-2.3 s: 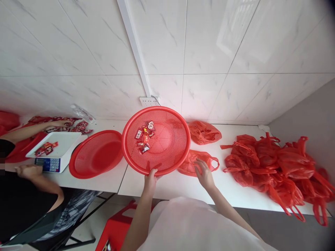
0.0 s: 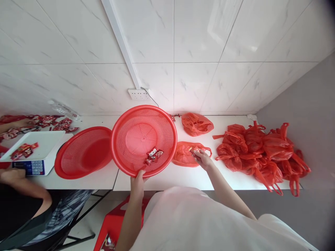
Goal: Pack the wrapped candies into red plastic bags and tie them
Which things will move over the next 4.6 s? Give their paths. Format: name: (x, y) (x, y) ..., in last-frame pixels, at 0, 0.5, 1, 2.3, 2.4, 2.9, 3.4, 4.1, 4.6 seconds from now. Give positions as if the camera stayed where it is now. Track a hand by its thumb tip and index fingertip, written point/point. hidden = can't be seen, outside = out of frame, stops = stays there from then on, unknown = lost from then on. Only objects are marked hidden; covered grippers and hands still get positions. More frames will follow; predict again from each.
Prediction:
round red plastic colander: (144, 141) (146, 143) (149, 143) (171, 143) (172, 141) (178, 140) (184, 145) (170, 146) (153, 143)
handful of red and orange wrapped candies: (195, 153) (188, 149) (188, 149) hidden hidden hidden hidden hidden hidden
few red wrapped candies: (149, 160) (150, 163) (152, 162) (169, 159) (169, 160) (167, 161) (174, 161) (184, 154) (195, 153)
red and white wrapped candy: hidden hidden hidden hidden hidden hidden hidden (163, 164) (153, 161)
bunch of dark red wrapped candies: (156, 155) (158, 157) (160, 156) (164, 160) (165, 160) (162, 159) (167, 163) (169, 166) (159, 162)
left hand: (145, 169)/(141, 162) (146, 172)/(143, 165) (148, 171)/(145, 162) (160, 174)/(159, 167) (161, 172)/(161, 165) (167, 171)/(167, 163) (170, 174)/(171, 168) (159, 174)/(160, 170) (149, 170)/(148, 166)
right hand: (194, 151)/(195, 150) (198, 147)/(195, 150) (202, 147)/(195, 145) (167, 164)/(169, 153) (165, 166)/(167, 155) (165, 167)/(163, 155) (170, 161)/(169, 154) (184, 151)/(181, 149) (199, 149)/(199, 149)

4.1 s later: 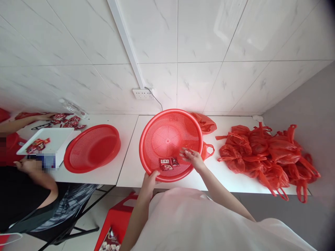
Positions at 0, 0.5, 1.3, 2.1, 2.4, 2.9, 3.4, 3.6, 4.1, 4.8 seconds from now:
round red plastic colander: (171, 145) (155, 141) (184, 141) (176, 143) (152, 135) (151, 139) (160, 142) (178, 143) (185, 152) (148, 141)
few red wrapped candies: (185, 153) (197, 153) hidden hidden (191, 146) stops
red and white wrapped candy: (164, 162) (154, 159) (176, 157) (187, 155) (205, 150) (197, 154) (192, 156) hidden hidden hidden
bunch of dark red wrapped candies: (170, 165) (160, 160) (179, 162) (178, 158) (162, 150) (162, 153) (168, 156) (182, 159) (180, 167) (197, 160)
left hand: (160, 172)/(161, 167) (150, 167)/(149, 163) (173, 168)/(172, 163) (164, 169)/(164, 164) (147, 162)/(144, 157) (148, 166)/(145, 162) (156, 168)/(153, 163) (167, 170)/(165, 166) (173, 177)/(171, 174) (147, 161)/(147, 160)
right hand: (185, 151)/(182, 148) (201, 149)/(200, 149) (184, 156)/(181, 153) (186, 155)/(184, 150) (203, 149)/(203, 146) (195, 156)/(195, 154) (197, 154)/(195, 152) (185, 164)/(183, 156) (182, 168)/(181, 168) (196, 158)/(196, 160)

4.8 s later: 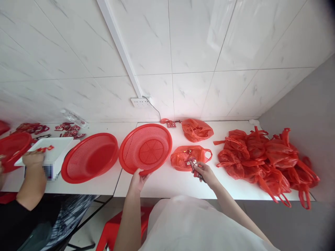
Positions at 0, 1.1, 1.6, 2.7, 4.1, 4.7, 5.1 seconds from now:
bunch of dark red wrapped candies: (195, 167) (184, 167) (185, 164) (189, 163) (192, 165) (189, 161) (188, 162)
left hand: (145, 170)/(145, 168) (180, 161)/(183, 162) (179, 162)/(178, 168) (183, 165)/(177, 161) (174, 163)/(171, 157) (174, 160)/(172, 158) (169, 164)/(169, 167)
right hand: (194, 165)/(194, 167) (183, 165)/(184, 169) (188, 163)/(188, 165) (193, 169)/(189, 164) (197, 168)/(194, 164) (195, 164)/(195, 163) (208, 163)/(205, 164)

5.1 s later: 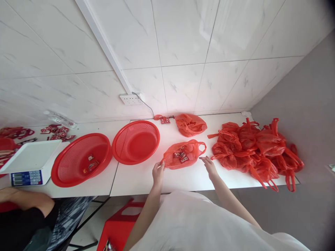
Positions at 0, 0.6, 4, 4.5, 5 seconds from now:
red plastic bag: (182, 155) (178, 157) (177, 165) stops
bunch of dark red wrapped candies: (182, 157) (177, 158) (178, 162) stops
left hand: (164, 161)/(164, 163) (157, 163)/(157, 164) (173, 187)/(171, 161) (177, 186)/(171, 160) (178, 180)/(175, 164)
right hand: (202, 157)/(199, 157) (201, 149)/(198, 147) unknown

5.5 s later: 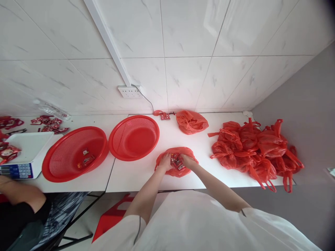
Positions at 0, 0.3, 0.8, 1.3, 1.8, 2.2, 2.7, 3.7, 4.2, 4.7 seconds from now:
red plastic bag: (176, 162) (176, 163) (177, 163) (177, 163) (179, 162) (177, 162) (180, 153) (182, 161) (184, 174) (177, 161)
left hand: (175, 167)/(172, 152) (174, 171)/(172, 153) (174, 173)/(171, 154) (176, 173)/(171, 154) (167, 169)/(166, 161) (154, 164)/(152, 166) (179, 150)/(177, 139) (179, 148)/(182, 154) (179, 153)/(189, 153) (173, 147)/(179, 145)

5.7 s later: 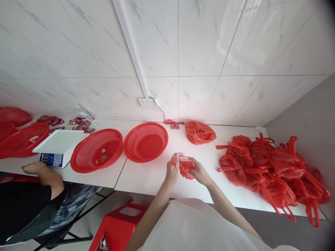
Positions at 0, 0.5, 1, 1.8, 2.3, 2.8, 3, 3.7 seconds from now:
red plastic bag: (186, 169) (190, 175) (185, 173) (183, 177) (180, 165) stops
left hand: (178, 156)/(186, 156) (185, 167)/(188, 170) (178, 164)/(180, 170) (175, 153)/(179, 156) (189, 153)/(189, 154) (178, 147)/(186, 148) (177, 147)/(184, 147) (190, 160)/(192, 161)
right hand: (192, 172)/(185, 159) (198, 163)/(195, 156) (196, 177)/(191, 166) (193, 167)/(191, 170) (185, 156)/(175, 154) (199, 145)/(197, 144) (199, 150)/(198, 150) (189, 163)/(186, 147)

